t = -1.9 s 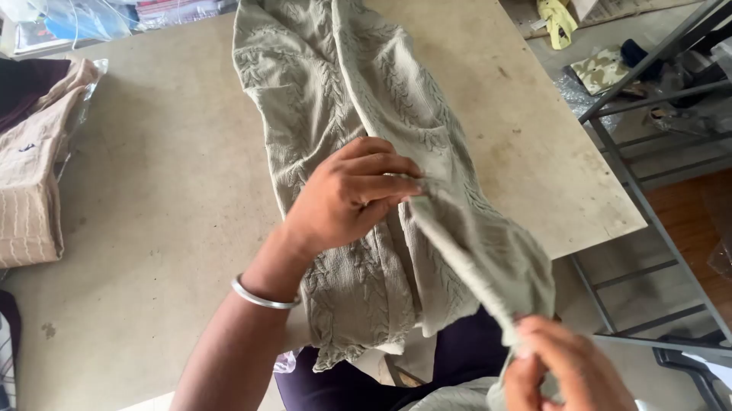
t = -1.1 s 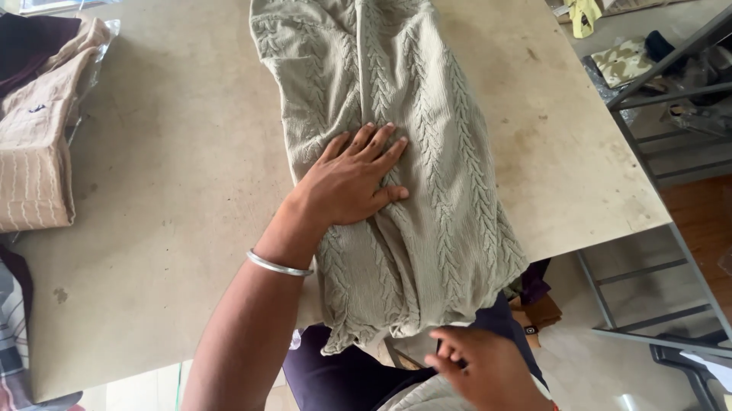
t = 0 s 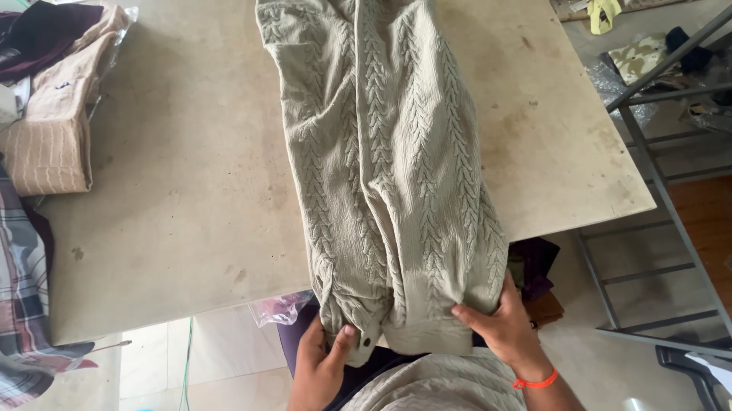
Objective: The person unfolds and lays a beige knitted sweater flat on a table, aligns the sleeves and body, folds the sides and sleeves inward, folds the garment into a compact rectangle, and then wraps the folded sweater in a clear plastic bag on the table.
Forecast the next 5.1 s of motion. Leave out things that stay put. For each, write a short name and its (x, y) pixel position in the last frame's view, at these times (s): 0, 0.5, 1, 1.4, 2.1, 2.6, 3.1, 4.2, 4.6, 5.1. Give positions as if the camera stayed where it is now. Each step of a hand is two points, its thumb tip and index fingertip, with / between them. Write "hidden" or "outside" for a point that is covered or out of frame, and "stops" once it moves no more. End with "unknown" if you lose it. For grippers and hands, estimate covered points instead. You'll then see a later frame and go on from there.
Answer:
beige knitted sweater: (387, 166) (390, 189) (393, 195) (392, 194) (387, 203) (388, 166) (389, 215) (381, 189) (368, 165) (385, 136)
left hand: (349, 329)/(338, 300) (334, 382)/(326, 346) (355, 387)/(376, 366) (368, 399)/(376, 380) (345, 343)/(347, 324) (263, 212)/(243, 180) (275, 271)/(272, 243) (328, 289)/(355, 248) (345, 186)/(319, 130) (340, 104)/(322, 62)
right hand: (456, 307)/(473, 260) (515, 361)/(517, 315) (514, 360)/(494, 330) (527, 324)/(551, 317) (515, 351)/(520, 290) (554, 172)/(600, 108) (555, 225)/(534, 140) (573, 383)/(557, 351) (390, 182)/(398, 120) (463, 31)/(452, 25)

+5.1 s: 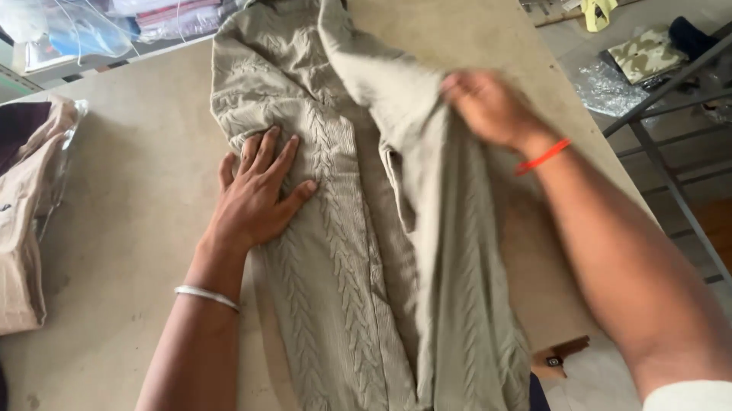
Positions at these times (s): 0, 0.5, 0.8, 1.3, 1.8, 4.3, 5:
beige knitted sweater: (368, 211) (382, 213) (366, 214) (348, 216) (351, 237) (330, 150) (332, 166)
left hand: (314, 186)/(292, 139) (284, 170)/(289, 138) (226, 181)/(228, 155) (242, 196)/(230, 158) outside unknown
right hand: (444, 90)/(432, 82) (492, 144)/(534, 71) (537, 149)/(518, 101) (458, 287)/(487, 220) (446, 324)/(463, 277) (379, 273)/(449, 222) (394, 236)/(399, 209)

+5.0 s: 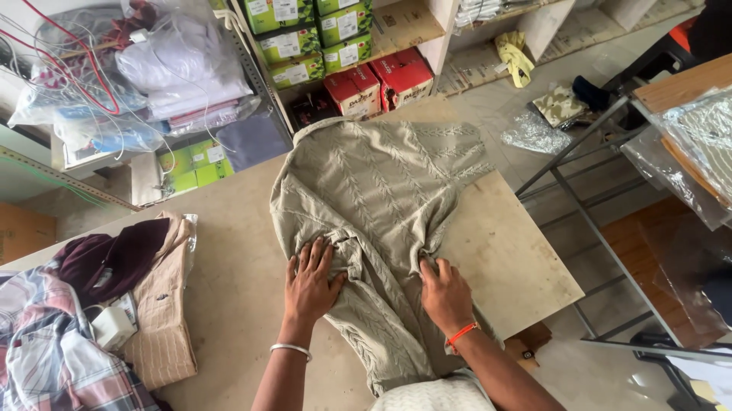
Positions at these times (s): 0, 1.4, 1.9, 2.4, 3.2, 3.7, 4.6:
beige knitted sweater: (375, 240) (367, 233) (394, 236) (424, 229) (426, 226) (384, 220) (395, 235)
right hand: (423, 278)/(423, 262) (425, 273)/(423, 257) (463, 234)/(459, 220) (408, 297)/(443, 262) (408, 296)/(418, 268) (375, 253)/(373, 233) (425, 333)/(417, 314)

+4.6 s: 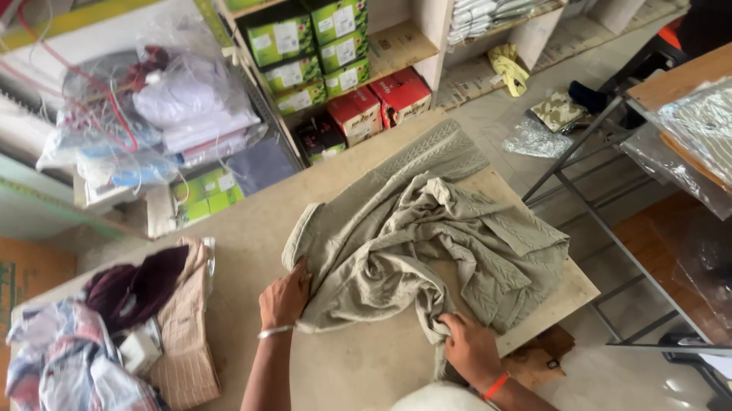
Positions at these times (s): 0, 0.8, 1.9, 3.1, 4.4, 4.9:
beige knitted sweater: (412, 240) (392, 283) (384, 319) (396, 231) (396, 218) (402, 225)
right hand: (449, 338)/(440, 319) (499, 292)/(525, 264) (578, 360)/(557, 331) (459, 341)/(466, 333) (349, 327)/(317, 299) (414, 352)/(398, 351)

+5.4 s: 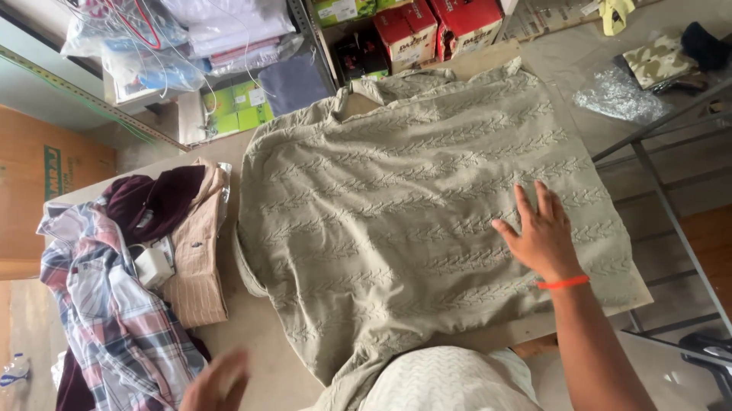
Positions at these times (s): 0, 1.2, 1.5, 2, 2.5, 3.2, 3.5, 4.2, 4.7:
beige knitted sweater: (417, 217) (403, 193) (406, 195) (418, 214) (428, 249) (424, 238) (429, 242) (420, 237) (420, 236)
left hand: (243, 410)/(226, 381) (294, 327)/(277, 333) (289, 330)/(289, 321) (301, 369)/(304, 369) (293, 403)/(285, 395) (286, 402)/(284, 379) (247, 406)/(251, 367) (244, 399)/(261, 364) (260, 383)/(270, 371)
right hand: (496, 223)/(519, 185) (553, 256)/(592, 235) (563, 240)/(598, 220) (624, 280)/(637, 260) (637, 336)/(631, 306) (631, 336)/(619, 315) (662, 329)/(640, 310) (641, 337)/(622, 322) (652, 326)/(635, 322)

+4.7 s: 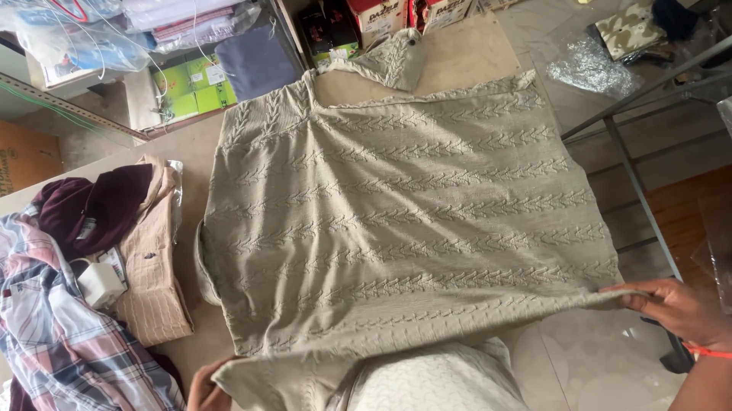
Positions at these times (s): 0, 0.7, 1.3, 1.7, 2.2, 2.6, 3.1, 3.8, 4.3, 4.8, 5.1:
beige knitted sweater: (400, 217) (400, 199) (394, 197) (400, 190) (397, 188) (396, 192) (393, 198) (389, 210) (397, 204) (394, 196) (390, 188)
left hand: (236, 373)/(246, 360) (238, 269)/(244, 257) (353, 290)/(371, 252) (411, 258)/(407, 223) (407, 273)/(404, 232) (267, 359)/(217, 353) (256, 388)/(254, 386) (265, 346)/(260, 309) (329, 358)/(332, 351) (358, 266)/(363, 239) (344, 232)/(345, 225)
right hand: (622, 300)/(606, 296) (586, 222)/(586, 222) (583, 214)/(601, 193) (504, 233)/(523, 200) (538, 226)/(564, 197) (542, 227)/(570, 198) (542, 229)/(569, 200) (425, 360)/(415, 273) (452, 329)/(445, 309) (518, 409)/(510, 394) (581, 384)/(548, 337)

